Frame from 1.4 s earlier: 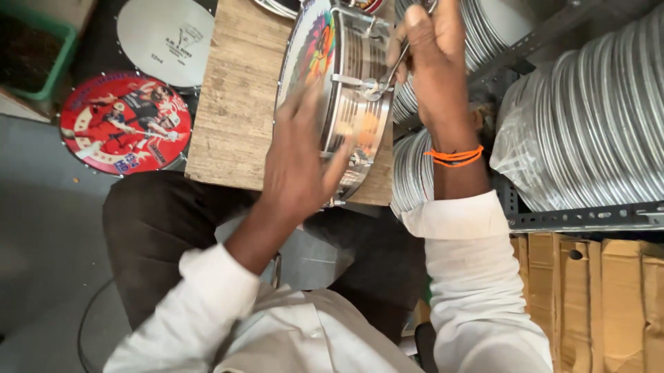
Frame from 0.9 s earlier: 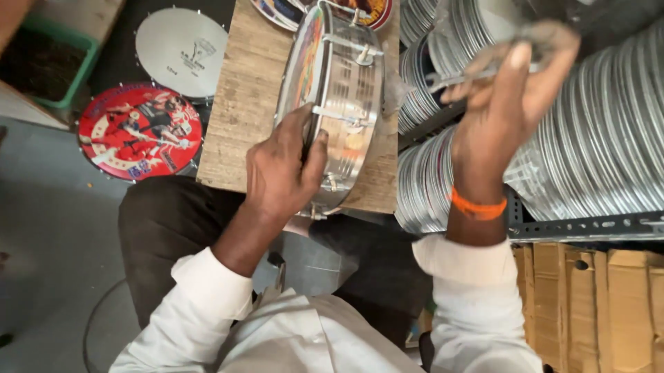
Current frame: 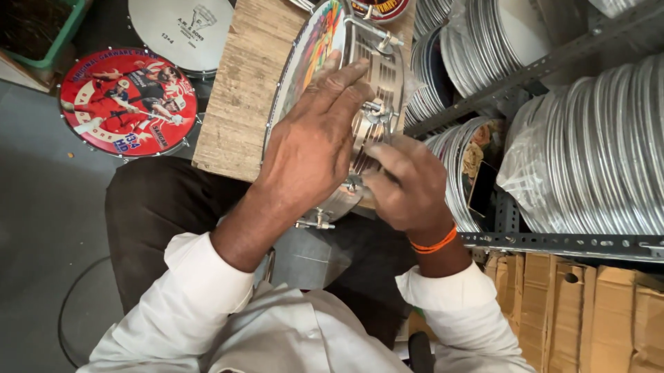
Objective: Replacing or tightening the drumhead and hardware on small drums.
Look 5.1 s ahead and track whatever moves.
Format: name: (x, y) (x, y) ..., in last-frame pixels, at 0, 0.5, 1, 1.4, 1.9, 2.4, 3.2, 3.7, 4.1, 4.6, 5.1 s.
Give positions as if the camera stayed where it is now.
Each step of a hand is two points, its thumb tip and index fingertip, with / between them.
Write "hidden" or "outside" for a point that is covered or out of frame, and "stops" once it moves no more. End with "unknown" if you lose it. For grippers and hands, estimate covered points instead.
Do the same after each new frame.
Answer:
small chrome drum with colorful printed head: (336, 109) (341, 114) (339, 116) (342, 117) (340, 115) (340, 111) (335, 117) (339, 113) (338, 101) (352, 96) (348, 118)
small steel wrench: (387, 137) (415, 75) (403, 140) (426, 103) (439, 138) (399, 136) (407, 103) (412, 83) (418, 78) (422, 55) (489, 122)
left hand: (342, 123)/(365, 88) (351, 134)/(376, 101) (345, 132)/(369, 97) (349, 136)/(375, 102) (345, 130)/(368, 96) (356, 134)/(376, 100) (351, 113)/(378, 78) (299, 126)/(242, 70) (352, 169)/(324, 85) (347, 116)/(359, 98) (350, 121)/(352, 83)
right hand: (357, 174)/(374, 171) (438, 22)/(424, 28) (405, 169)/(413, 162) (459, 59)/(443, 76) (485, 146)/(472, 134) (392, 160)/(399, 165) (422, 122)/(430, 85) (411, 92)/(423, 75) (411, 82)/(420, 64) (416, 57)/(422, 45) (534, 119)/(532, 101)

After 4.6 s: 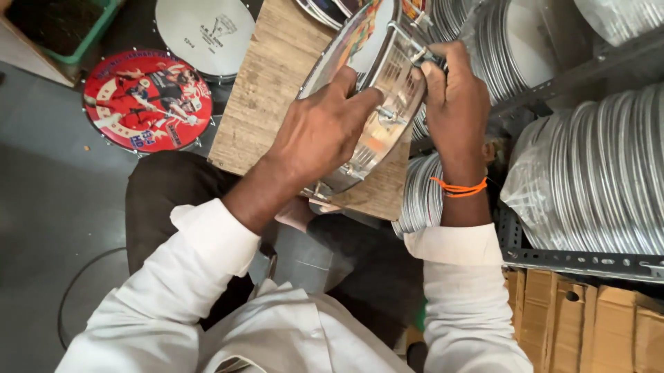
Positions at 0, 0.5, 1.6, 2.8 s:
small chrome drum with colorful printed head: (365, 95) (361, 115) (356, 108) (361, 108)
small steel wrench: (435, 60) (496, 125) (423, 78) (408, 133)
left hand: (359, 113)/(372, 97) (362, 117)/(367, 81) (351, 128)/(372, 87) (363, 124)/(380, 82)
right hand: (429, 62)/(435, 50) (539, 123)/(538, 107) (452, 29)/(432, 38) (388, 173)/(402, 173)

